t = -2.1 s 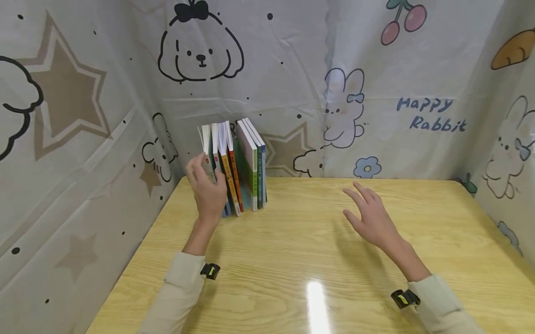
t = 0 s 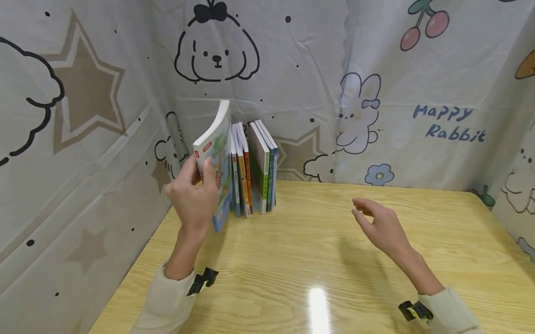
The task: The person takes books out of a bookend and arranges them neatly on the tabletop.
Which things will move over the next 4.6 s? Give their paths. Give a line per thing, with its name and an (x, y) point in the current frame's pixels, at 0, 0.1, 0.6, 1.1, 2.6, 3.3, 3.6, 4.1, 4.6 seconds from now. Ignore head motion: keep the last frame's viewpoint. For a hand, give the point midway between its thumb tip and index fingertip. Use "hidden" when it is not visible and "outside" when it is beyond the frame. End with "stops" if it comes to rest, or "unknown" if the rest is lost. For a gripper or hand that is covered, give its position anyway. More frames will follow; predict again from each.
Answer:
blue-green fable book with tree and two figures: (217, 163) (220, 165) (258, 181) (294, 197) (313, 208) (314, 213) (311, 212) (307, 211) (304, 213)
left hand: (205, 157) (206, 158) (231, 169) (263, 181) (259, 175) (229, 163) (229, 163) (231, 164) (231, 167)
right hand: (345, 205) (344, 204) (338, 203) (323, 200) (331, 209) (330, 210) (326, 209) (321, 209) (318, 210)

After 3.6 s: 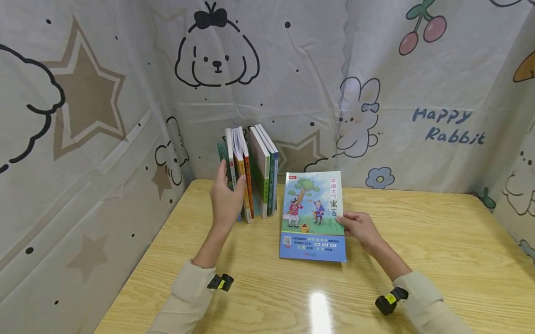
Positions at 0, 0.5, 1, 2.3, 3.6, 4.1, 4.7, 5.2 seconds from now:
light blue fable book with bird: (232, 170) (232, 170) (232, 170) (236, 170) (232, 179) (234, 177) (238, 176) (279, 182)
left hand: (230, 167) (231, 168) (231, 171) (234, 175) (222, 179) (214, 180) (204, 181) (224, 183)
right hand: (327, 213) (322, 212) (319, 213) (319, 219) (321, 220) (322, 206) (313, 198) (300, 196)

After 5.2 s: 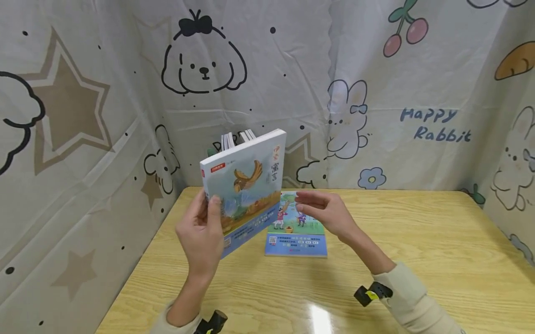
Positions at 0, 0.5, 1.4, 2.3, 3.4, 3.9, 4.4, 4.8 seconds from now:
light blue fable book with bird: (245, 192) (279, 200) (307, 201) (327, 203) (346, 214) (349, 220) (351, 223) (353, 224)
red and white Gulliver's Travels book: (226, 141) (226, 141) (226, 141) (226, 141) (226, 141) (226, 141) (234, 177) (231, 177)
left hand: (212, 190) (242, 192) (259, 186) (227, 172) (230, 176) (232, 178) stops
right hand: (291, 200) (298, 201) (328, 203) (346, 204) (361, 213) (363, 217) (364, 220) (367, 221)

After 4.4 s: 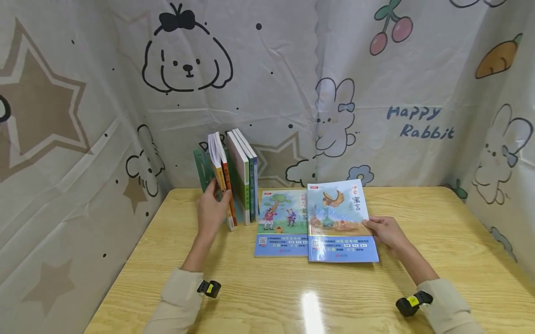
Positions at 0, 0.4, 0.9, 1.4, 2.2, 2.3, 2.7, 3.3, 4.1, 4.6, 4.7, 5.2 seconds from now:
red and white Gulliver's Travels book: (220, 179) (216, 179) (213, 178) (214, 179) (217, 182) (216, 183) (211, 187) (201, 189) hidden hidden hidden (286, 215)
left hand: (219, 183) (218, 182) (218, 184) (217, 185) (216, 191) (216, 191) (209, 191) (196, 191) (198, 184) (225, 189) (230, 191) (251, 201)
right hand: (353, 218) (356, 218) (355, 218) (358, 218) (358, 217) (359, 217) (360, 219) (360, 220) (356, 209) (327, 204) (322, 204) (311, 203)

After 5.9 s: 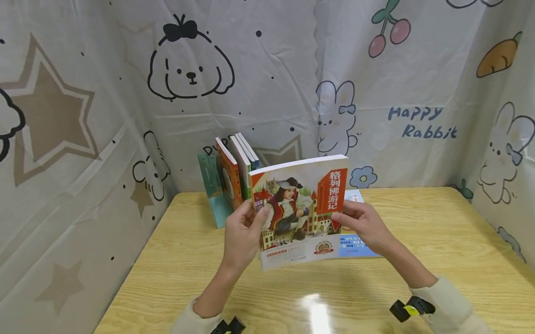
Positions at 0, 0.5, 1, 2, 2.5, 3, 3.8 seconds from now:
red and white Gulliver's Travels book: (300, 212) (314, 220) (332, 217) (365, 219) (380, 222) (389, 224) (396, 223)
left hand: (264, 204) (275, 208) (256, 197) (229, 179) stops
right hand: (321, 209) (336, 210) (354, 208) (384, 208) (396, 212) (404, 213) (410, 213)

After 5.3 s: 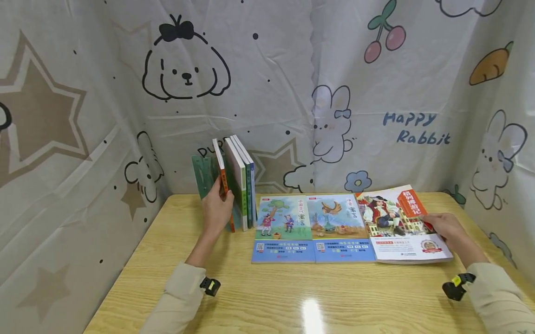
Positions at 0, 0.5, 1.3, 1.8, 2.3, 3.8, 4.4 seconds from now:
red and white Gulliver's Travels book: (399, 225) (400, 225) (402, 226) (401, 226) (409, 229) stops
orange picture-writing book: (223, 184) (222, 184) (218, 184) (216, 188) (214, 185) (286, 212) (309, 224)
left hand: (222, 182) (221, 182) (218, 187) (209, 187) (201, 183) (252, 198) (277, 206)
right hand: (415, 215) (416, 215) (415, 218) (416, 220) (422, 205) (341, 201) (334, 212)

